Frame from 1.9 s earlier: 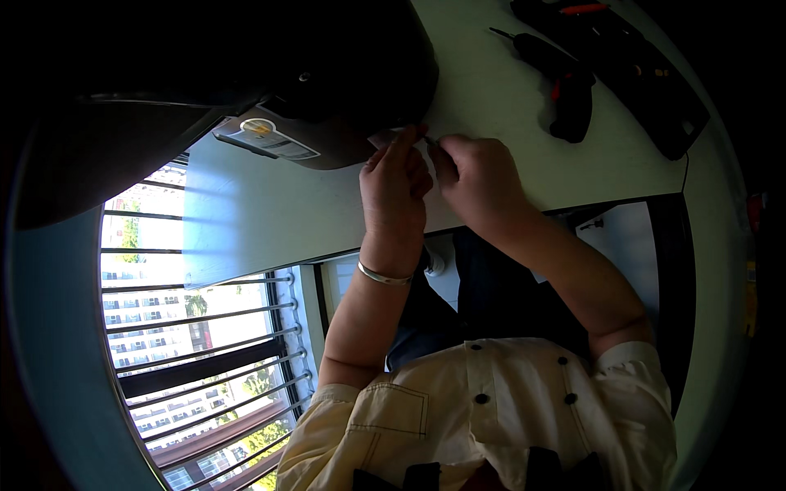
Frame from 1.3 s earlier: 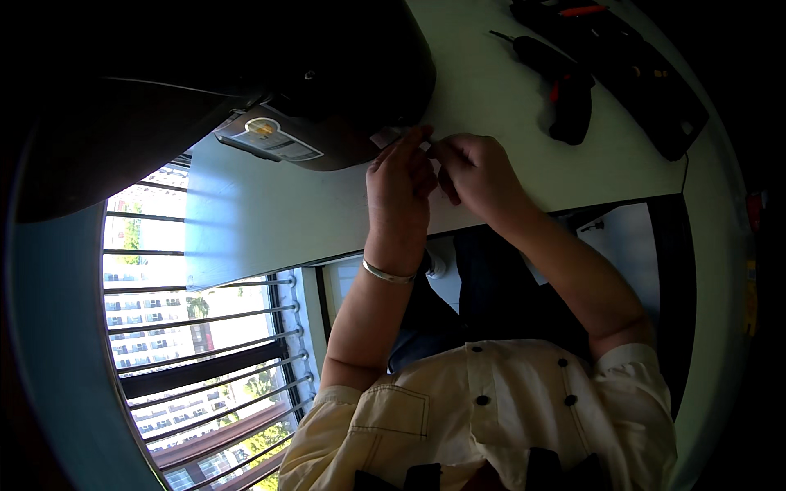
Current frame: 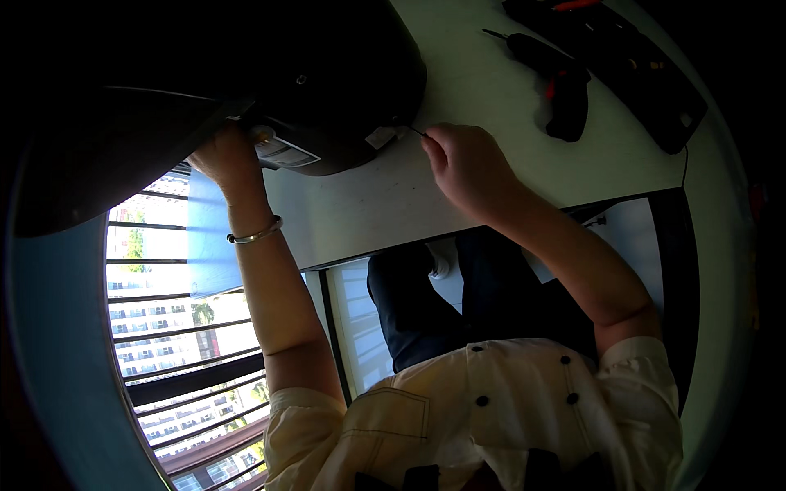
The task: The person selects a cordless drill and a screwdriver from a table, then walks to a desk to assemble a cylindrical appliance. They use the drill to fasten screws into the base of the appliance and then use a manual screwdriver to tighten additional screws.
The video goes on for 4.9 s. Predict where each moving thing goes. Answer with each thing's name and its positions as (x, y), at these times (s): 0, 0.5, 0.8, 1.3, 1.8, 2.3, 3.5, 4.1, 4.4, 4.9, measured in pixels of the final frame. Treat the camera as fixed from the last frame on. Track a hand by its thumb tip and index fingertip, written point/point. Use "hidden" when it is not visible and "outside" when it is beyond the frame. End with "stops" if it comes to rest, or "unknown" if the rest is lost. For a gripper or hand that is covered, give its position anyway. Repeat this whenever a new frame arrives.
small manual screwdriver: (427, 137) (426, 124) (430, 130) (423, 126) (417, 119) (411, 122) (408, 120) (402, 119) (405, 120) (402, 131)
left hand: (214, 112)/(225, 104) (215, 107)/(226, 102) (219, 102)/(219, 100) (217, 107)/(226, 97) (218, 109)/(226, 101) (215, 109)/(226, 100) (217, 113)/(227, 100) (219, 108)/(228, 98) (218, 107)/(229, 97) (364, 158)/(369, 146)
right hand: (424, 144)/(431, 145) (436, 134)/(436, 125) (423, 135)/(434, 141) (441, 145)/(434, 136) (417, 124)/(429, 138) (418, 141)/(420, 134) (411, 132)/(412, 127) (410, 131)/(412, 125) (418, 132)/(409, 122) (411, 130)/(411, 106)

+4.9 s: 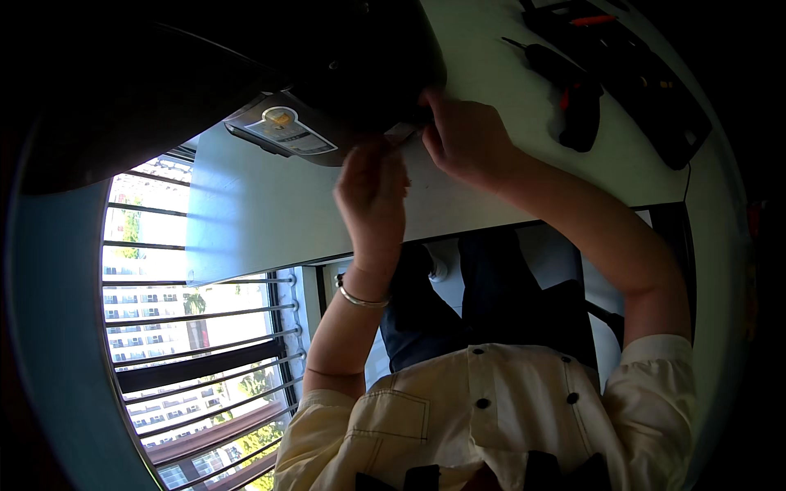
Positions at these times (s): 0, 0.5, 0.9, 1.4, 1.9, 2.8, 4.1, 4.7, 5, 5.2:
small manual screwdriver: (420, 129) (429, 132) (453, 147) (450, 136) (440, 140) (443, 138) (437, 119) stops
left hand: (385, 151)/(389, 140) (420, 139)/(437, 144) (434, 134)/(445, 133) (428, 133)/(439, 134) (426, 131)/(434, 136) (382, 138)/(384, 140) (243, 87)/(250, 83) (243, 88)/(250, 85) (372, 143)/(376, 128) (414, 131)/(426, 115)
right hand: (429, 129)/(431, 106) (432, 144)/(430, 107) (454, 145)/(460, 142) (443, 134)/(454, 149) (440, 139)/(448, 142) (453, 154)/(456, 149) (435, 126)/(443, 136) (441, 133)/(442, 125) (445, 136)/(446, 127) (450, 140)/(445, 129)

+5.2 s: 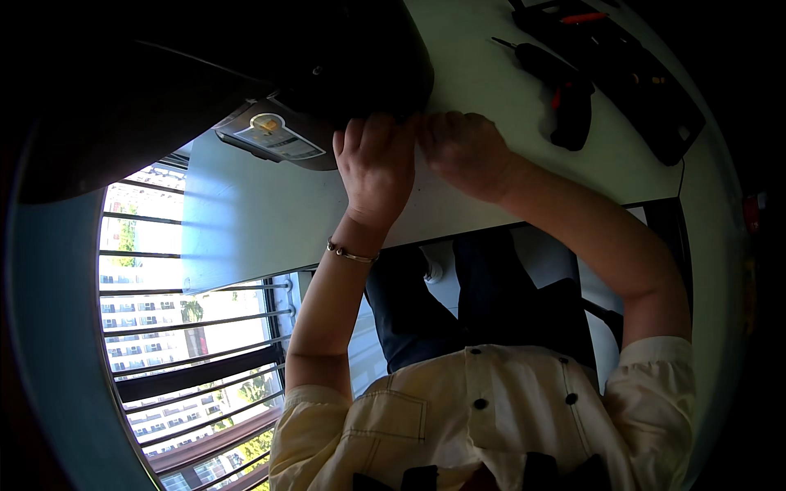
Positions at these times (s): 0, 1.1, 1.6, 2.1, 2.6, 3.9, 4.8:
small manual screwdriver: (422, 124) (430, 140) (434, 150) (436, 138) (433, 136) (422, 148) (431, 148)
left hand: (402, 136)/(414, 119) (405, 138)/(412, 125) (383, 141)/(391, 133) (217, 95)/(233, 87) (232, 91)/(235, 91) (412, 132)/(417, 129) (413, 130)/(420, 130)
right hand: (439, 143)/(434, 133) (446, 161)/(447, 156) (423, 154)/(437, 176) (442, 152)/(446, 152) (429, 141)/(440, 155) (429, 156)/(435, 151) (432, 156)/(436, 165)

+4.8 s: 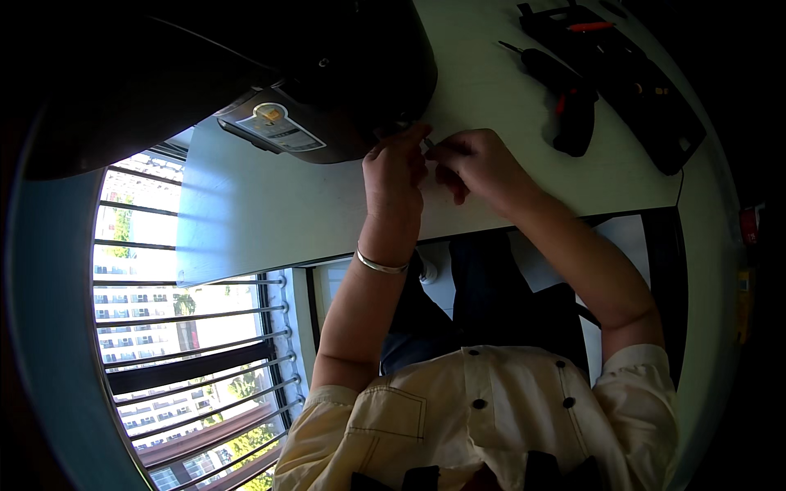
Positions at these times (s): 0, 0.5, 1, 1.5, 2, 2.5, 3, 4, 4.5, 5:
small manual screwdriver: (434, 147) (441, 141) (434, 141) (429, 133) (427, 126) (420, 122) (418, 116) (417, 137) (436, 148) (424, 143)
left hand: (416, 129)/(423, 129) (260, 124)/(265, 124) (238, 81)/(246, 74) (237, 78)/(243, 76) (241, 80)/(240, 79) (230, 84)/(242, 79) (236, 78)/(249, 73) (397, 148)/(402, 154) (411, 136)/(424, 143) (408, 133)/(421, 143)
right hand: (434, 155)/(438, 165) (439, 146)/(451, 151) (431, 147)/(442, 156) (427, 140)/(436, 143) (436, 140)/(433, 132) (424, 132)/(426, 136) (415, 119)/(414, 127) (429, 152)/(436, 146) (444, 165)/(448, 164) (424, 161)/(433, 154)

